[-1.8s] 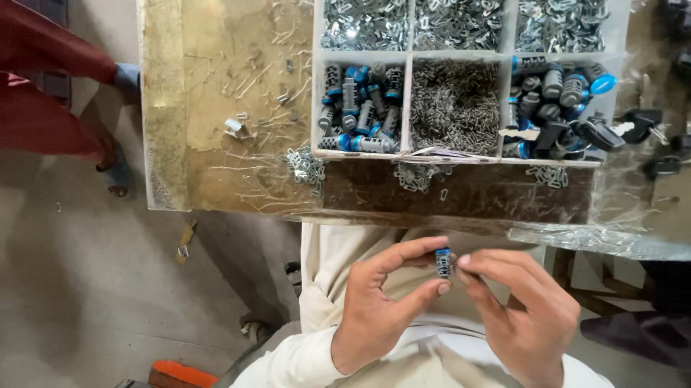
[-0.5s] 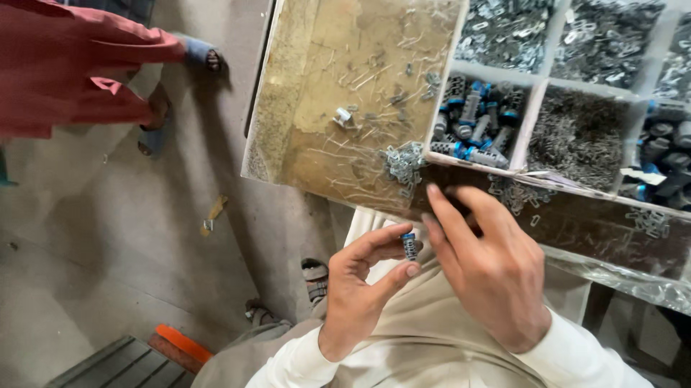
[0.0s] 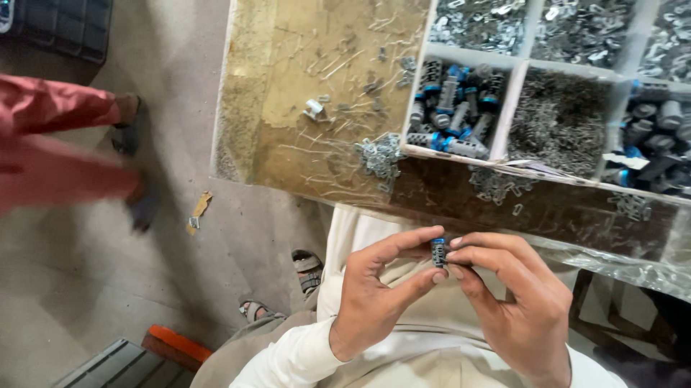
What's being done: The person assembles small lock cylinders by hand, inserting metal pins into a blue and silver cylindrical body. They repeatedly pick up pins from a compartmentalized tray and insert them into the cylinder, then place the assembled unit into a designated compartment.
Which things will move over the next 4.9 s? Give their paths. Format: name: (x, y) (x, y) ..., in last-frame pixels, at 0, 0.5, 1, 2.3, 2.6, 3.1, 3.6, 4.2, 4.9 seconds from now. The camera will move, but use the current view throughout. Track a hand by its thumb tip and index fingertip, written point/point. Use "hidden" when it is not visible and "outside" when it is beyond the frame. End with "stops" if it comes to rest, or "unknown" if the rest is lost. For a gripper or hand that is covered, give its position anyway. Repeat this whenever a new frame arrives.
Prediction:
blue and silver lock cylinder: (438, 252) (467, 263) (473, 284) hidden hidden hidden hidden hidden hidden
blue and silver lock cylinder: hidden hidden hidden hidden hidden (470, 196) (479, 263) (584, 105) (586, 111)
left hand: (443, 278)/(437, 230) (457, 278)/(468, 240) (472, 302)/(475, 272) (437, 259)/(437, 228) (448, 264)/(454, 238) (430, 258)/(426, 225) (477, 278)/(483, 235) (561, 122)/(615, 62) (570, 140)/(602, 77)
right hand: (454, 267)/(461, 253) (482, 267)/(484, 243) (648, 213)/outside (514, 263)/(520, 219) (475, 131)/(497, 83) (478, 207)/(507, 186) (469, 279)/(487, 259) (572, 149)/(594, 112) (579, 154)/(592, 123)

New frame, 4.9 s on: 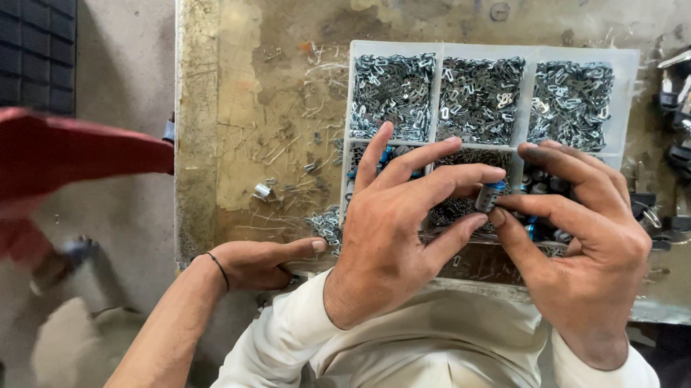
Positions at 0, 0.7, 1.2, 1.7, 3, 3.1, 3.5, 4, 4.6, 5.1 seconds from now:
blue and silver lock cylinder: (489, 195) (493, 204) (493, 204) (488, 203) (493, 203) (493, 200) (493, 203) (495, 210) stops
left hand: (480, 219)/(496, 167) (477, 223)/(510, 182) (475, 218)/(509, 181) (483, 225)/(504, 180) (484, 227)/(503, 182) (481, 223)/(500, 178) (479, 229)/(496, 176) (488, 237)/(504, 182) (483, 235)/(503, 188) (487, 237)/(506, 189)
right hand: (499, 219)/(505, 193) (496, 226)/(504, 199) (495, 226)/(505, 200) (498, 222)/(505, 200) (503, 217)/(514, 201) (505, 216)/(513, 199) (510, 217)/(525, 199) (508, 213)/(526, 192) (509, 220)/(524, 200) (513, 222)/(529, 202)

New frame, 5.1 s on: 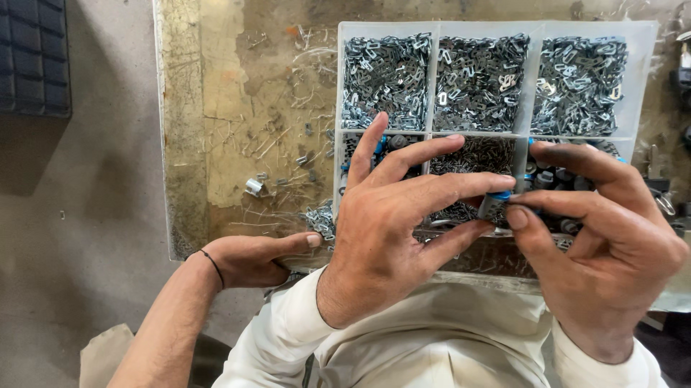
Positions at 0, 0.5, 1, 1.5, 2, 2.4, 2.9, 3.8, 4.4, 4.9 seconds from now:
blue and silver lock cylinder: (493, 205) (494, 210) (487, 196) (491, 200) (491, 202) (492, 204) (491, 199) (487, 193) (487, 196) (476, 189)
left hand: (488, 232)/(508, 181) (490, 234)/(512, 186) (481, 225)/(497, 168) (487, 228)/(501, 171) (489, 228)/(497, 170) (491, 230)/(504, 171) (487, 226)/(502, 168) (479, 217)/(494, 162) (480, 223)/(496, 167) (466, 211)/(487, 158)
right hand: (516, 213)/(534, 193) (501, 210)/(526, 186) (503, 201)/(520, 179) (509, 204)/(523, 189) (505, 197)/(520, 186) (502, 194)/(520, 185) (506, 209)/(525, 199) (488, 217)/(504, 188) (508, 210)/(515, 193) (509, 196)/(516, 182)

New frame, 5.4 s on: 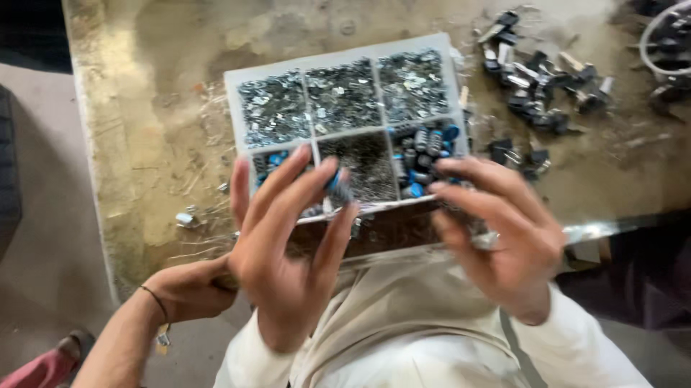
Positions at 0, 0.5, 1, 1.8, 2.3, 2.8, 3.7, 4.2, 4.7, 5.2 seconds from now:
blue and silver lock cylinder: (339, 189) (417, 329) (405, 328) (400, 309) (404, 300) (395, 295) (401, 296) (406, 298) stops
black-headed keys on a ring: (503, 153) (525, 148) (454, 167) (450, 178) stops
left hand: (345, 206)/(322, 173) (423, 351)/(412, 310) (413, 353)/(400, 311) (406, 331)/(396, 290) (408, 323)/(401, 283) (403, 316)/(392, 277) (408, 319)/(397, 276) (410, 322)/(403, 279) stops
right hand: (440, 202)/(443, 176) (524, 168)/(540, 146) (436, 181)/(438, 158) (471, 200)/(477, 187) (451, 241)/(448, 218) (447, 251)/(444, 231) (420, 296)/(423, 284) (418, 292)/(420, 279) stops

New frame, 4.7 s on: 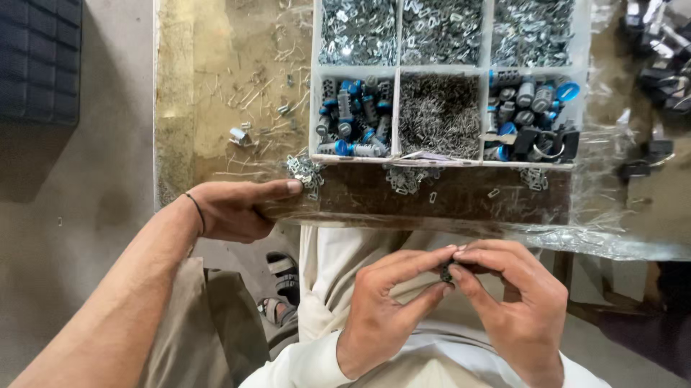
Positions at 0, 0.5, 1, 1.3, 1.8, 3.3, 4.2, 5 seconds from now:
blue and silver lock cylinder: (446, 271) (446, 273) (437, 261) (437, 258) (437, 261) (329, 242) (333, 240) (347, 237)
small flat metal lock pin: (493, 193) (493, 193) (466, 233) (450, 256) hidden hidden hidden hidden
left hand: (445, 293)/(452, 246) (447, 296)/(453, 251) (439, 285)/(434, 245) (440, 283)/(435, 238) (440, 287)/(437, 238) (335, 264)/(326, 225) (340, 259)/(329, 221) (353, 259)/(345, 219)
right hand: (457, 269)/(464, 250) (460, 273)/(461, 254) (482, 235)/(491, 222) (457, 264)/(468, 250) (451, 268)/(462, 256) (352, 220)/(323, 185) (363, 225)/(330, 189) (372, 239)/(365, 220)

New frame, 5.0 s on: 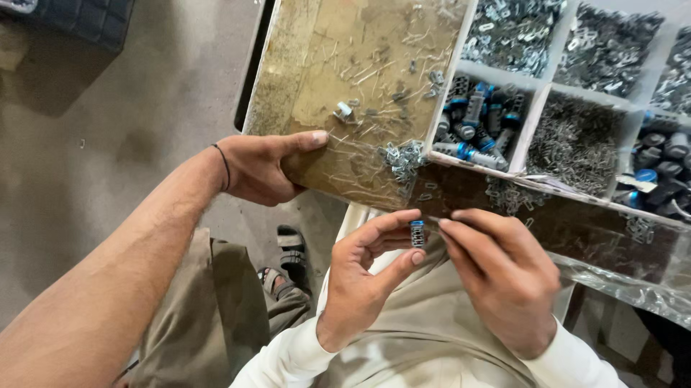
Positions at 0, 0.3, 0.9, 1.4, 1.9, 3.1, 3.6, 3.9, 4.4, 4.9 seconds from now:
blue and silver lock cylinder: (417, 234) (432, 244) (437, 247) (433, 248) (411, 239) (420, 242) (439, 247) (463, 258) (484, 270) (478, 268)
left hand: (422, 259)/(416, 215) (436, 268)/(433, 223) (438, 269)/(438, 225) (434, 273)/(433, 230) (416, 263)/(411, 219) (424, 267)/(417, 221) (444, 273)/(437, 227) (468, 284)/(463, 237) (481, 296)/(484, 248) (482, 294)/(479, 246)
right hand: (448, 242)/(450, 222) (443, 258)/(448, 242) (449, 258)/(455, 244) (444, 258)/(446, 241) (431, 235)/(432, 205) (441, 228)/(443, 196) (465, 265)/(470, 246) (479, 273)/(492, 256) (493, 285)/(501, 269) (510, 247)/(526, 225)

